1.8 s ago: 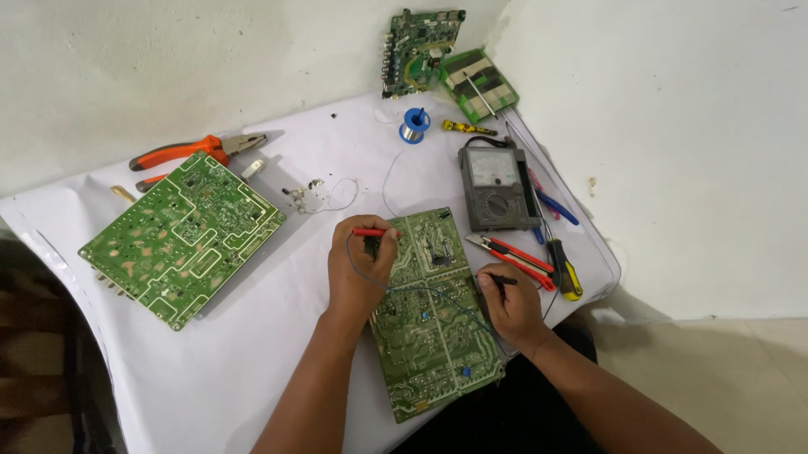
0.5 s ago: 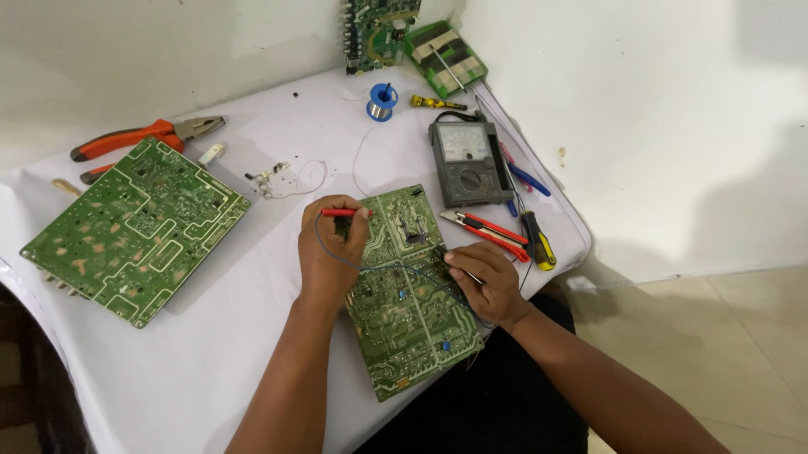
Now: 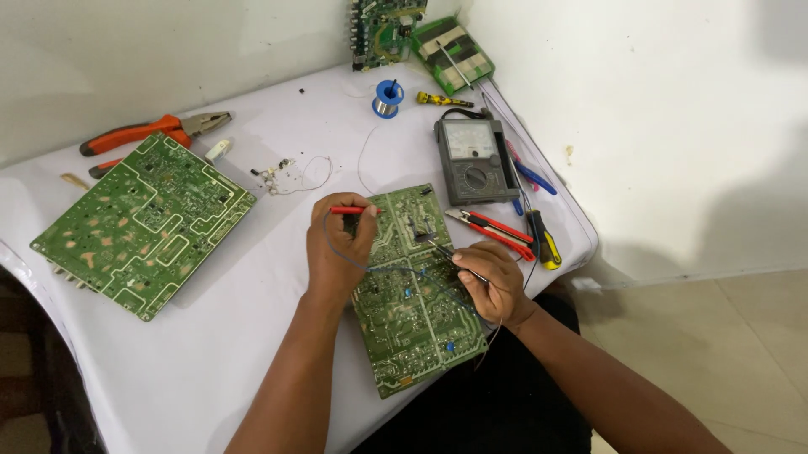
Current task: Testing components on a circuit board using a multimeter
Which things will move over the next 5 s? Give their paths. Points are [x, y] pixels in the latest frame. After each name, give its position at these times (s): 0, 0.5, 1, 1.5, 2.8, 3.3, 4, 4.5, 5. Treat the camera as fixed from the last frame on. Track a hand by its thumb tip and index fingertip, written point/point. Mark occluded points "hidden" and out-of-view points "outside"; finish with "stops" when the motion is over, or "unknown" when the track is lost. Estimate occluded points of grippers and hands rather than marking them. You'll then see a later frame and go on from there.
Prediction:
red multimeter probe: [350, 209] [369, 215] stops
black multimeter probe: [465, 265] [455, 259] [461, 262] [450, 256] stops
left hand: [373, 208]/[366, 206] [391, 217]/[384, 213] stops

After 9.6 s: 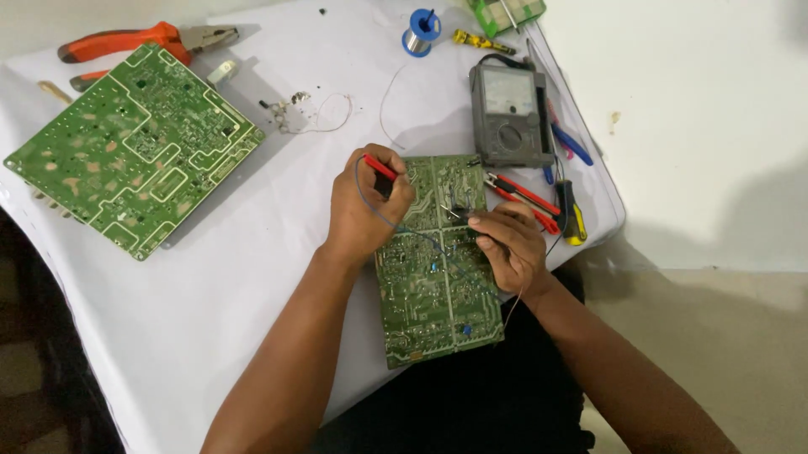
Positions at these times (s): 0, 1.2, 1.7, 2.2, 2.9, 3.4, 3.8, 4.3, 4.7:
red multimeter probe: [381, 168] [387, 170] [387, 167] [390, 170] [397, 174] [392, 173] [399, 172] [405, 181] [410, 183]
black multimeter probe: [466, 218] [467, 220] [467, 218] [468, 220] [466, 218] [469, 220] [476, 218] [490, 228] [472, 216]
left hand: [403, 184]/[399, 175] [409, 184]/[405, 175] [409, 182]/[407, 173] [412, 184]/[409, 174] [417, 190]/[414, 178] [414, 189]/[410, 178] [425, 176]/[416, 172] [431, 183]/[421, 179] [435, 189]/[427, 182]

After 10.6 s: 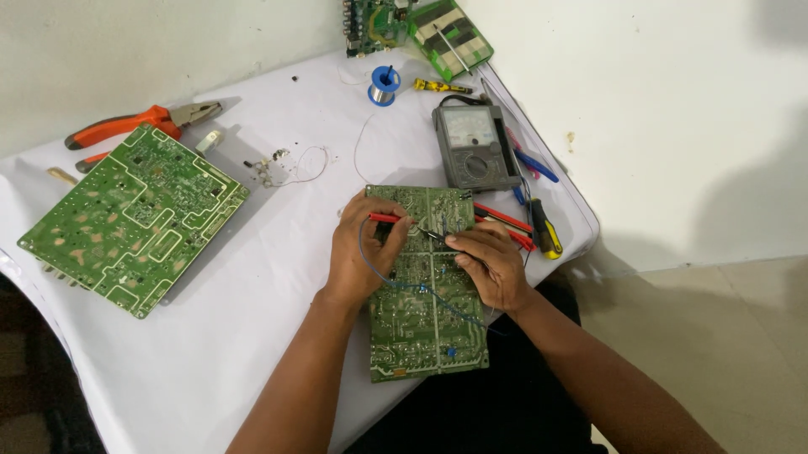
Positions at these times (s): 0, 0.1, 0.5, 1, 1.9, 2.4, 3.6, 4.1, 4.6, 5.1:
green circuit board with blue capacitors: [425, 280] [425, 280] [425, 280] [425, 280] [425, 280] [426, 279] [399, 263] [396, 251] [376, 241] [382, 235]
red multimeter probe: [386, 218] [385, 218] [384, 218] [384, 218] [389, 219] [384, 215] [350, 204] [360, 201] [308, 202] [337, 200]
black multimeter probe: [442, 238] [442, 238] [442, 238] [443, 239] [479, 241] [481, 236] [484, 241] [469, 239] [482, 246] [452, 256]
left hand: [409, 219]/[402, 216] [408, 219]/[401, 214] [406, 222]/[399, 218] [406, 222]/[399, 219] [412, 225]/[405, 217] [411, 223]/[402, 216] [378, 202]/[368, 200] [388, 211]/[377, 205] [340, 185]/[328, 186] [370, 193]/[357, 189]
right hand: [458, 255]/[446, 237] [459, 255]/[446, 237] [459, 254]/[448, 238] [457, 254]/[447, 238] [479, 246]/[476, 232] [481, 245]/[471, 233] [473, 244]/[473, 234] [468, 256]/[458, 242] [479, 253]/[468, 237] [431, 323]/[445, 256]

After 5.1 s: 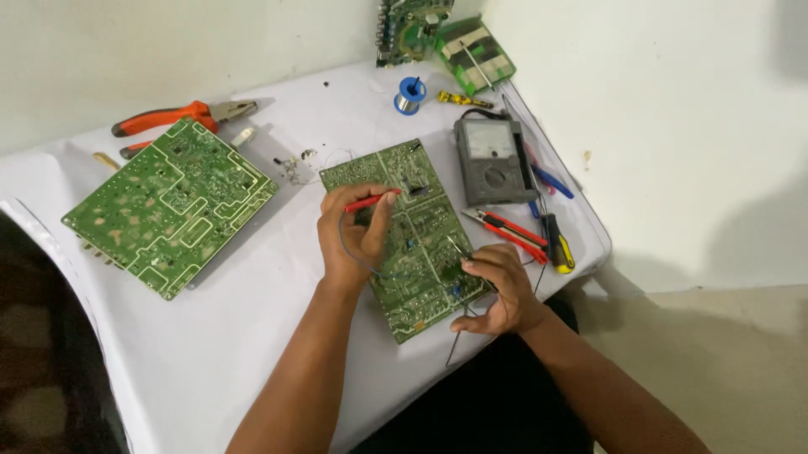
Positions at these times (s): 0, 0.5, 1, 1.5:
green circuit board with blue capacitors: [407, 238] [415, 220] [421, 217] [423, 219]
red multimeter probe: [366, 202] [364, 200] [377, 205] [381, 208]
black multimeter probe: [472, 264] [490, 263] [488, 260] [484, 258]
right hand: [447, 328]/[466, 263] [458, 295]/[476, 252] [482, 268]/[475, 251] [483, 264]/[475, 249]

